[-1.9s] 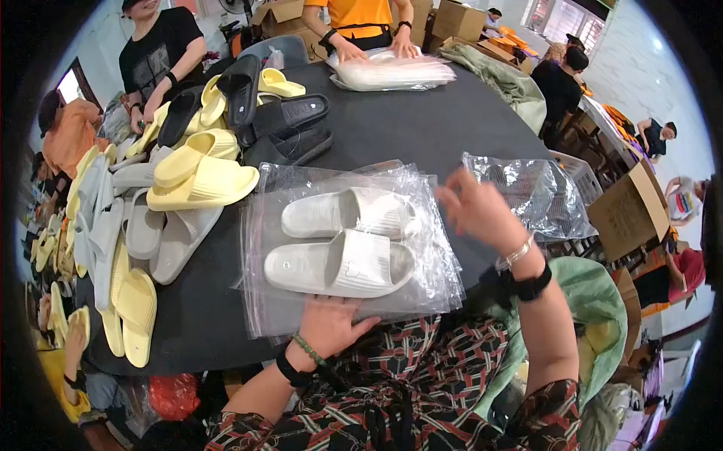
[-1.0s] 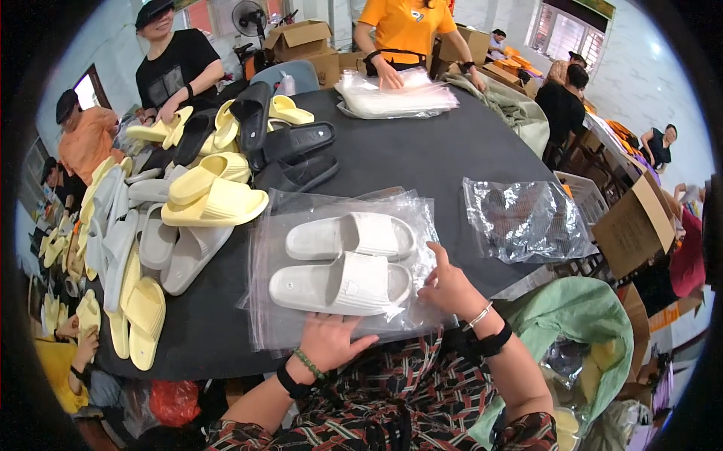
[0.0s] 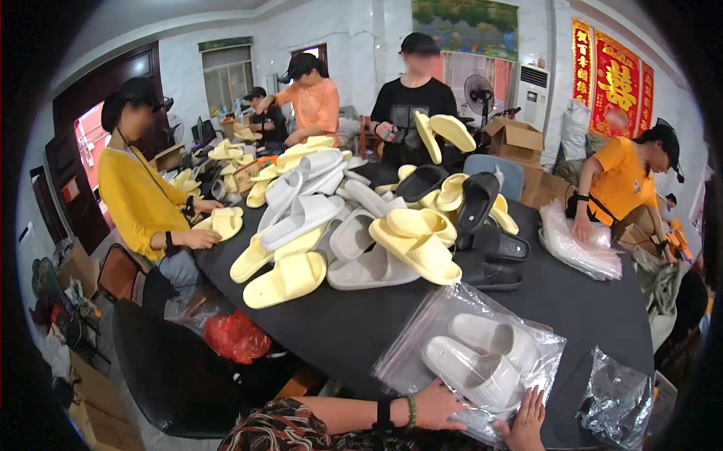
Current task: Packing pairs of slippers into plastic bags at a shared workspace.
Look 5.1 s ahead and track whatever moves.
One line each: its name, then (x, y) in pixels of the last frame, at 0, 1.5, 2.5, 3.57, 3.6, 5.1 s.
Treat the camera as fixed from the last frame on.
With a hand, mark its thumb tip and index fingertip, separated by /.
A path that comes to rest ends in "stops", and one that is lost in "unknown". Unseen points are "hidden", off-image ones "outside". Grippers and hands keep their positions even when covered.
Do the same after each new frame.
left hand: (462, 426)/(475, 402) (411, 396)/(419, 364) (409, 394)/(420, 363) (403, 393)/(412, 363) (405, 393)/(414, 363) unknown

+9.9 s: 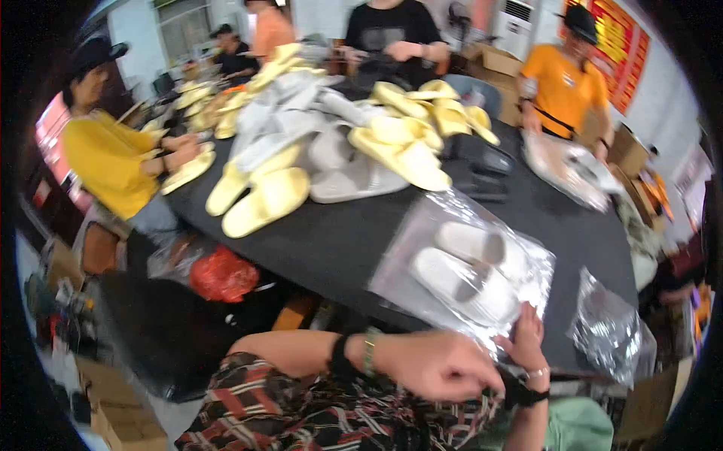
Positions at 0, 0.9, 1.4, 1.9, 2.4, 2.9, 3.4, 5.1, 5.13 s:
pair of light grey slippers: (473, 272) (473, 272) (473, 272) (473, 272) (473, 272) (498, 286) (449, 262) (442, 252) (440, 251)
clear plastic bag: (463, 271) (463, 271) (461, 276) (464, 269) (472, 276) (482, 286) (487, 290) (474, 285) (474, 285)
left hand: (470, 388)/(493, 383) (445, 277)/(450, 241) (424, 250)/(429, 236) (437, 274)/(445, 268) (453, 291)/(481, 261) (469, 290)/(495, 277) (421, 256)/(430, 256) (435, 243)/(433, 238) (433, 243)/(432, 238)
right hand: (492, 343)/(525, 304) (498, 347)/(532, 306) (507, 348)/(535, 306) (504, 348)/(529, 314) (491, 352)/(531, 309) (481, 355)/(525, 313) (483, 351)/(523, 312) (500, 343)/(527, 307) (504, 338)/(528, 304)

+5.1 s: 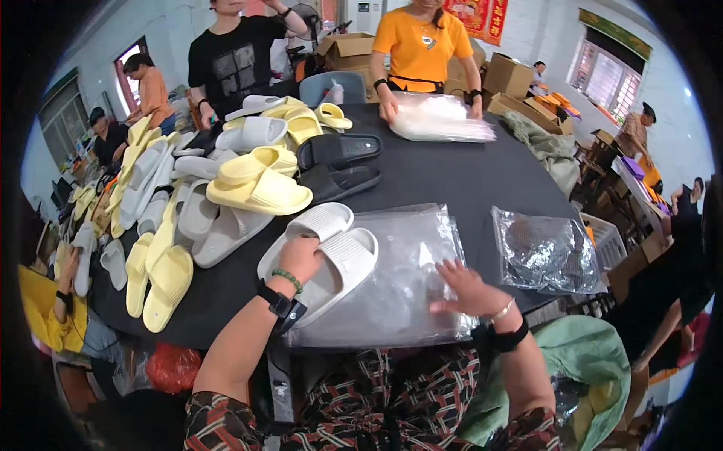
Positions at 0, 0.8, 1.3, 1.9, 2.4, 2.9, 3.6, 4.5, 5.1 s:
pair of light grey slippers: (321, 262) (323, 260) (376, 263) (378, 277) (381, 280) (372, 284) (311, 305) (164, 223) (164, 223)
left hand: (320, 254)/(317, 249) (318, 253)/(317, 246) (367, 260)/(370, 257) (382, 278)/(380, 268) (384, 277)/(382, 271) (372, 286)/(369, 280) (299, 307)/(300, 303) (183, 244)/(168, 225) (318, 319)/(310, 280)
right hand: (432, 309)/(442, 265) (415, 296)/(435, 242) (423, 325)/(447, 274) (432, 320)/(443, 274) (429, 322)/(446, 270) (428, 327)/(445, 275) (425, 326)/(443, 271) (430, 320)/(443, 271) (423, 326)/(442, 274)

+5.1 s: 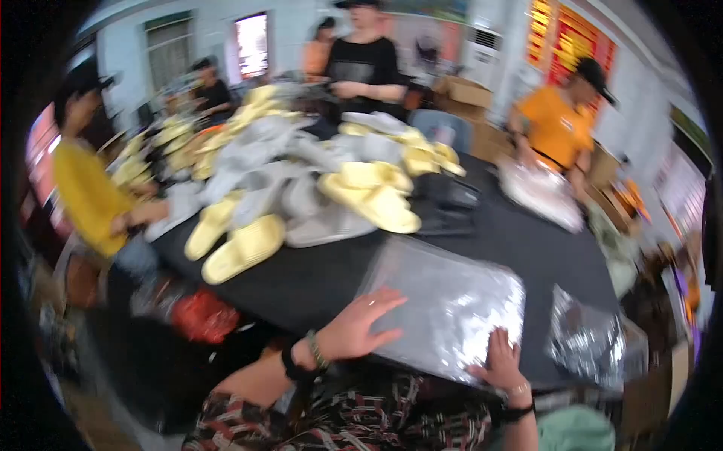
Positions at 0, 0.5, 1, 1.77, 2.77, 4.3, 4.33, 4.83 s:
pair of black slippers: (587, 338) (587, 338) (587, 338) (600, 321) (484, 184) (432, 304) (437, 305) (441, 308)
clear plastic bag: (587, 338) (587, 338) (587, 338) (600, 321) (457, 185) (442, 312) stops
left hand: (396, 333)/(403, 298) (396, 378)/(422, 348) (390, 376)/(421, 346) (399, 371)/(429, 338) (400, 375)/(430, 346) (392, 375)/(420, 348) (392, 375)/(419, 349) (394, 375)/(417, 355)
right hand: (465, 371)/(496, 332) (498, 356)/(522, 321) (625, 360)/(635, 376) (619, 353)/(624, 343) (581, 220)/(564, 211) (521, 340)/(529, 330) (522, 348)/(531, 337) (505, 323)/(525, 300)

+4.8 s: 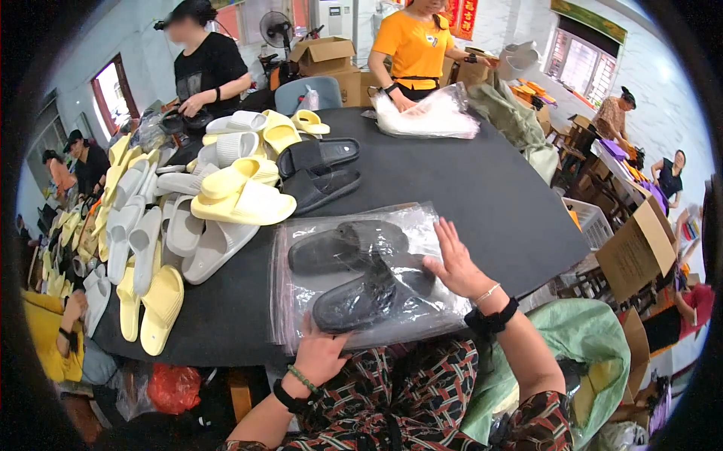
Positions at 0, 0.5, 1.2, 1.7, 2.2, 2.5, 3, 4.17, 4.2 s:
left hand: (346, 357)/(355, 329) (339, 360)/(341, 329) (248, 311)/(241, 288) (122, 254)/(101, 234) (290, 303)/(288, 281) (313, 293)/(305, 271) (339, 296)/(351, 269) (357, 281)/(363, 233) (357, 280)/(361, 235)
right hand: (427, 260)/(440, 226) (427, 269)/(434, 240) (431, 262)/(429, 227) (431, 281)/(433, 251) stops

